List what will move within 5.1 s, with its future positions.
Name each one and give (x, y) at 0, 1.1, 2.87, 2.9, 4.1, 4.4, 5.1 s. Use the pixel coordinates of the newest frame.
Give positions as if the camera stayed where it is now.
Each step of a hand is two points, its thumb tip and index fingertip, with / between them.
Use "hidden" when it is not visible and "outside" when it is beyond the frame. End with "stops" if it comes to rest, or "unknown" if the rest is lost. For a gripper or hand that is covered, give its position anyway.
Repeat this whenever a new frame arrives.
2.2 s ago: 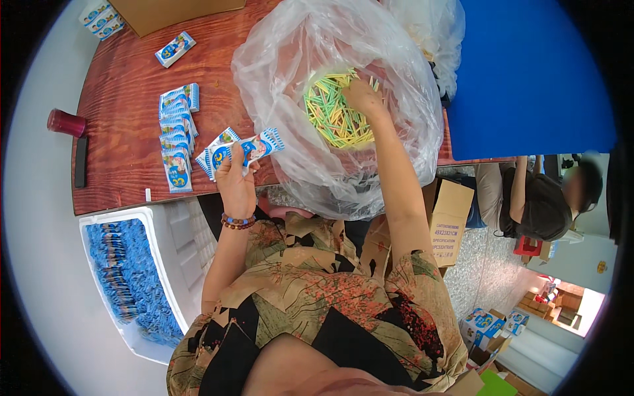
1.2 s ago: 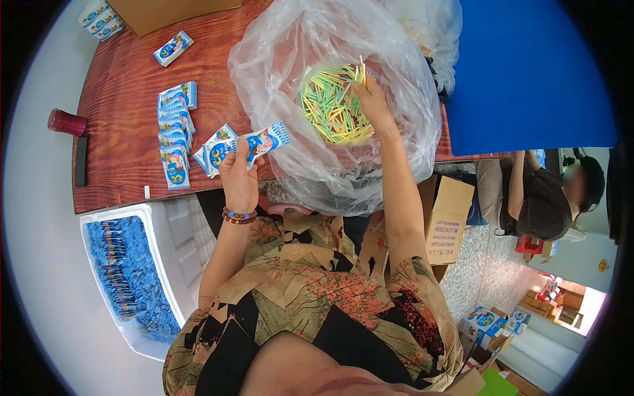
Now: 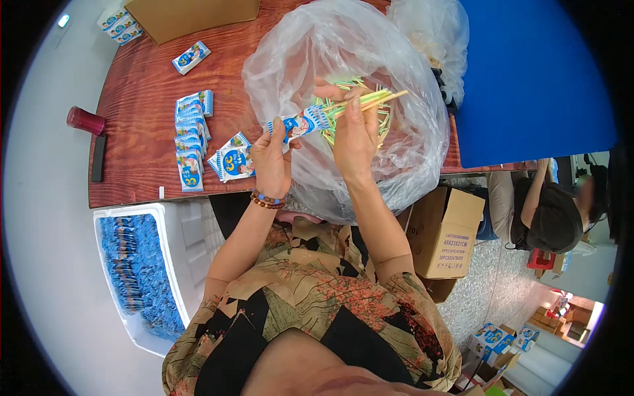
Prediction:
blue and white candy packet: (298, 125) (304, 120) (277, 134) (275, 134) (220, 146) (215, 150) (230, 151)
left hand: (277, 123)/(291, 128) (285, 121)/(297, 119) (266, 136)/(277, 130) (264, 136)/(276, 129) (221, 151)/(224, 144) (215, 154)/(217, 146) (216, 157)/(223, 150)
right hand: (357, 100)/(346, 94) (371, 91)/(355, 83) (303, 120)/(299, 115) (300, 120)/(297, 114) (227, 139)/(226, 137) (222, 143)/(222, 140) (362, 93)/(365, 90)

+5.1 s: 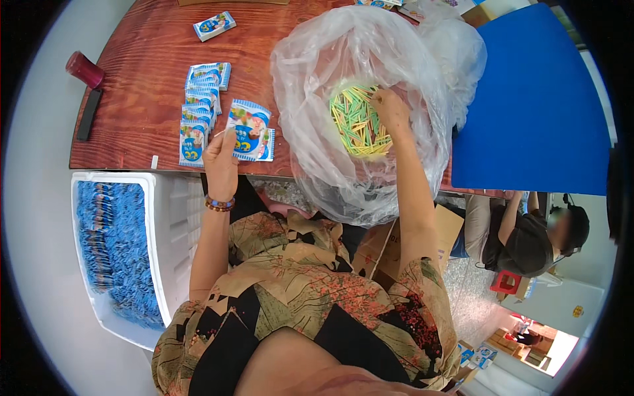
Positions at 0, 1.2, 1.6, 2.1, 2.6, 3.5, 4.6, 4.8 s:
blue and white candy packet: (246, 130) (254, 146) (245, 143) (228, 144) (195, 143) (192, 147) stops
blue and white candy packet: (260, 148) (260, 148) (260, 148) (260, 148) (260, 148) (244, 135) (296, 137) (295, 134)
left hand: (227, 133)/(236, 128) (239, 146)/(245, 140) (235, 142)/(244, 142) (218, 147)/(227, 146) (201, 164)/(187, 155) (241, 126)/(234, 126) (270, 125)/(276, 125) (269, 124)/(277, 125)
right hand: (376, 100)/(378, 97) (282, 121)/(277, 114) (263, 130)/(257, 121) (243, 131)/(240, 125) (210, 124)/(212, 115) (355, 128)/(350, 124) (309, 130)/(305, 132) (328, 134)/(326, 130)

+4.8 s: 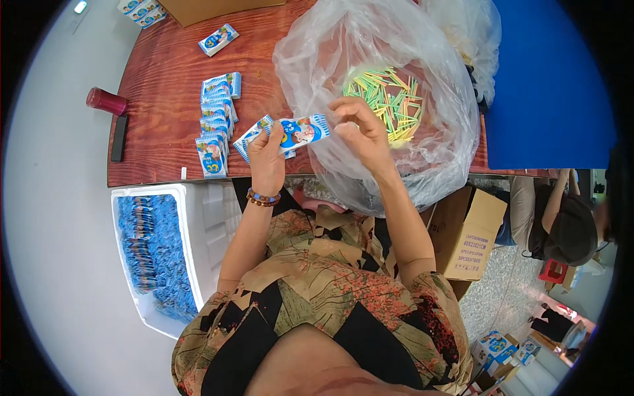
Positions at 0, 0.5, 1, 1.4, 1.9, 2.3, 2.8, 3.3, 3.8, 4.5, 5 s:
blue and white candy packet: (299, 132) (312, 137) (301, 134) (293, 133) (287, 134) (289, 133) (291, 133) (296, 134) (313, 117) (290, 119) (251, 112)
bunch of yellow and green candy sticks: hidden hidden hidden hidden hidden (384, 75) (407, 80) (391, 89) (367, 100) (338, 101) hidden
left hand: (278, 125)/(286, 125) (286, 124)/(298, 128) (274, 128)/(286, 131) (265, 130)/(278, 130) (265, 130)/(276, 132) (267, 130)/(277, 132) (266, 132)/(276, 130) (272, 131)/(282, 129) (286, 114)/(300, 117) (278, 117)/(291, 117) (261, 113)/(275, 100)
right hand: (333, 126)/(332, 122) (320, 153)/(305, 139) (374, 85)/(373, 84) (359, 80)/(369, 66) (367, 80)/(371, 71) (382, 82)/(381, 74) (402, 75)/(398, 71) (383, 88)/(379, 84) (376, 93)/(366, 84) (336, 101)/(326, 89) (290, 102)/(288, 89)

